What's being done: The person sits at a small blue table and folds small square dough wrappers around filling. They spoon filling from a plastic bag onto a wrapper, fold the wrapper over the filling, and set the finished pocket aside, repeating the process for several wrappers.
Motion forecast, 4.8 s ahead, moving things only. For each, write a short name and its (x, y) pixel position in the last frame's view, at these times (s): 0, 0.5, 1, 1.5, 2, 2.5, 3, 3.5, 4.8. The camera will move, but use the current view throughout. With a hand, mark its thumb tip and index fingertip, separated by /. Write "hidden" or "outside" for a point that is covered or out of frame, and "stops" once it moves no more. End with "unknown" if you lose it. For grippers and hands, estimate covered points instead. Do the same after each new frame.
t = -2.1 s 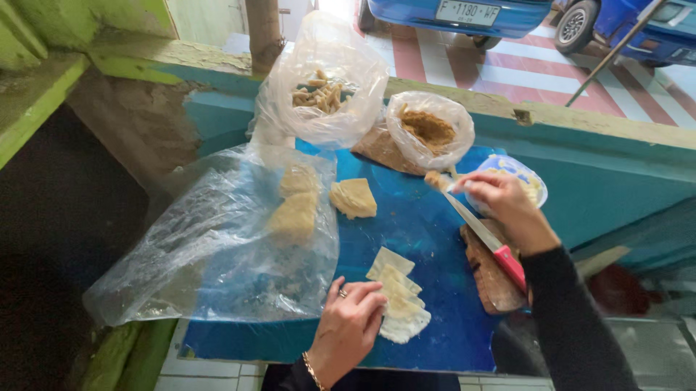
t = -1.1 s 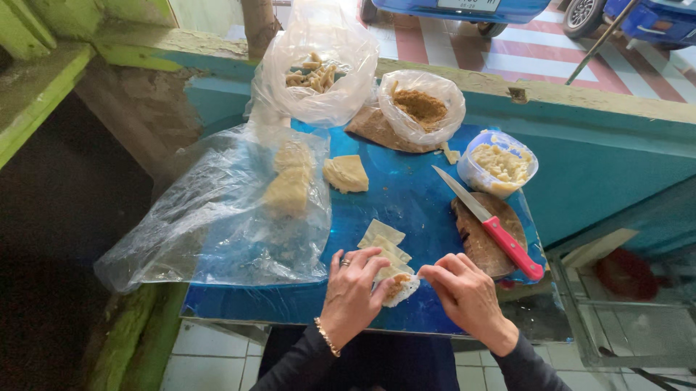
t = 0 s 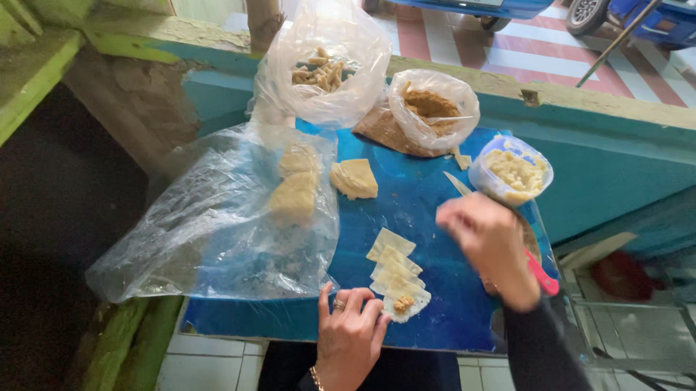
small square dough wrapper: (405, 305) (405, 305) (403, 305) (403, 308) (403, 301) (404, 300) (400, 296) (398, 291) (399, 289)
left hand: (387, 318)/(381, 311) (386, 313)/(380, 310) (396, 310)/(393, 295) (396, 320)/(402, 296) (396, 306)/(397, 304) (396, 296)/(391, 293) (395, 304)/(392, 302) (395, 287)/(388, 285) (391, 282)/(384, 281)
right hand: (450, 220)/(448, 218) (425, 298)/(428, 293) (416, 305)/(419, 288) (416, 323)/(414, 304) (408, 309)/(411, 303) (410, 298)/(409, 291) (404, 298)/(407, 292) (403, 301)/(405, 292) (409, 288)/(404, 281)

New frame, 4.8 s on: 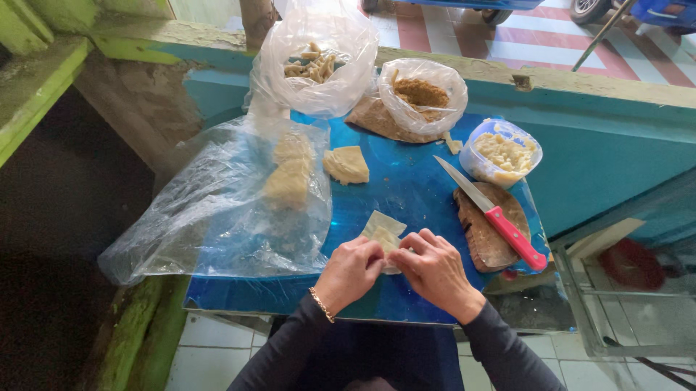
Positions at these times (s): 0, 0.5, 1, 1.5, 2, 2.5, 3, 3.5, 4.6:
small clear plastic spoon: (432, 109) (432, 109) (432, 109) (432, 109) (431, 107) (431, 106) (440, 100) (446, 104) (424, 216)
small square dough wrapper: (389, 265) (387, 249) (387, 237) hidden hidden hidden hidden hidden hidden
left hand: (382, 260)/(376, 259) (382, 253)/(379, 251) (385, 234)/(375, 235) (324, 51)/(314, 26) (372, 271)/(361, 268) (376, 283)/(366, 275) (373, 279)/(365, 271) (372, 275)/(363, 268) (369, 262)/(364, 258)
right hand: (399, 264)/(394, 257) (400, 254)/(392, 244) (415, 237)/(416, 225) (427, 236)/(425, 224) (448, 98)/(448, 99) (439, 103)/(439, 102) (453, 95)/(449, 95) (460, 96)/(456, 99) (445, 215)/(437, 216)

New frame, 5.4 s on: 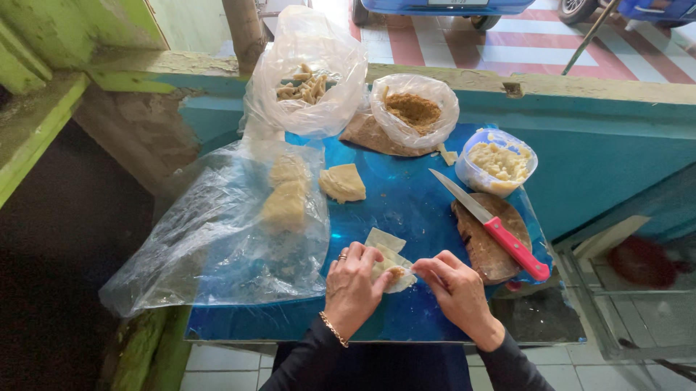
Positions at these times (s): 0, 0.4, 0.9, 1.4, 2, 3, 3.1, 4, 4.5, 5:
small clear plastic spoon: (406, 272) (410, 263) (426, 113) (418, 128) stops
left hand: (391, 274)/(379, 260) (373, 290)/(364, 285) (378, 290)/(369, 287) (381, 289)/(375, 287) (383, 293)/(381, 285) (382, 293)/(381, 288) (381, 293)/(380, 286) (380, 270)/(379, 270) (382, 276)/(378, 273) (384, 266)/(377, 264)
right hand: (422, 273)/(416, 265) (428, 261)/(423, 256) (439, 103)/(438, 100) (413, 278)/(421, 273) (411, 282)/(415, 262) (408, 282)/(414, 279) (404, 281)/(409, 276) (390, 275)/(394, 267) stops

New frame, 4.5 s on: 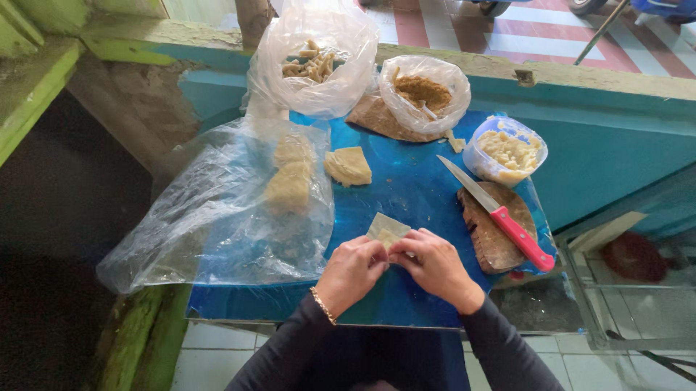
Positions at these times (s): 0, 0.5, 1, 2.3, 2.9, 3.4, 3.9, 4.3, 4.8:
left hand: (385, 261)/(381, 258) (386, 251)/(380, 249) (385, 251)/(383, 250) (388, 265)/(384, 262) (376, 272)/(384, 260) (380, 284)/(388, 265) (385, 290)/(387, 265) stops
right hand: (393, 259)/(395, 254) (395, 261)/(397, 254) (409, 248)/(404, 241) (398, 269)/(399, 262) (392, 254)/(399, 251) (392, 252)/(399, 244) stops

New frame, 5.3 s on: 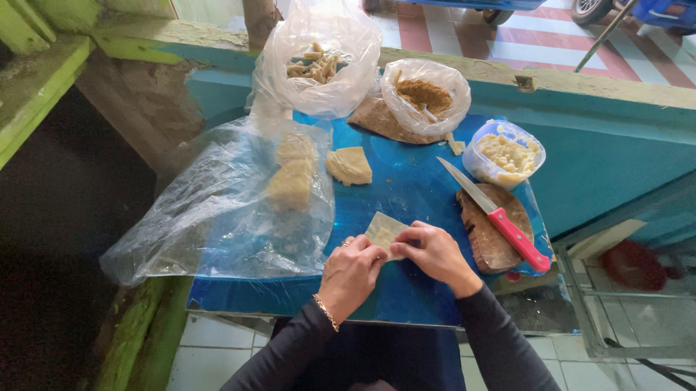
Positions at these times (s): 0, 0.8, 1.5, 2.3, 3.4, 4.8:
left hand: (384, 259)/(382, 259) (382, 250)/(380, 250) (389, 253)/(387, 249) (384, 251)/(383, 241) (383, 250)/(384, 239) (390, 250)/(390, 247)
right hand: (393, 248)/(397, 245) (420, 282)/(396, 261) (420, 278)/(396, 262) (414, 286)/(389, 262) (406, 286)/(386, 259) (419, 278)/(397, 259)

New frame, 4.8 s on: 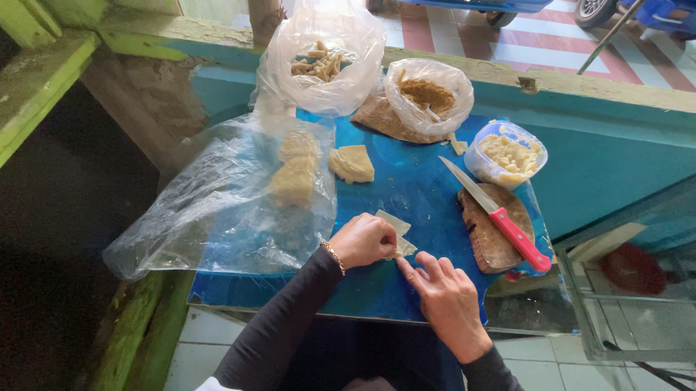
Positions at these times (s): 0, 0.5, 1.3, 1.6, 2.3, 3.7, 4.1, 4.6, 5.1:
small square dough wrapper: (398, 252) (396, 253) (396, 252) (396, 251) (396, 251) (391, 236) (387, 231) (382, 224) (384, 224)
small square dough wrapper: (395, 226) (395, 226) (395, 226) (395, 226) (395, 226) (395, 226) (395, 226) (399, 231) (399, 257)
left hand: (391, 249)/(391, 246) (392, 249)/(391, 240) (392, 250)/(389, 242) (393, 250)/(389, 243) (393, 251)/(388, 245) (393, 238)/(385, 231) (394, 236)/(384, 232) (375, 224)/(387, 222) (377, 221)/(390, 224)
right hand: (420, 277)/(398, 258) (418, 283)/(395, 260) (407, 283)/(381, 259) (415, 283)/(391, 258) (413, 286)/(388, 262) (412, 287)/(387, 262) (410, 286)/(387, 262) (411, 253)/(413, 235) (421, 253)/(424, 244)

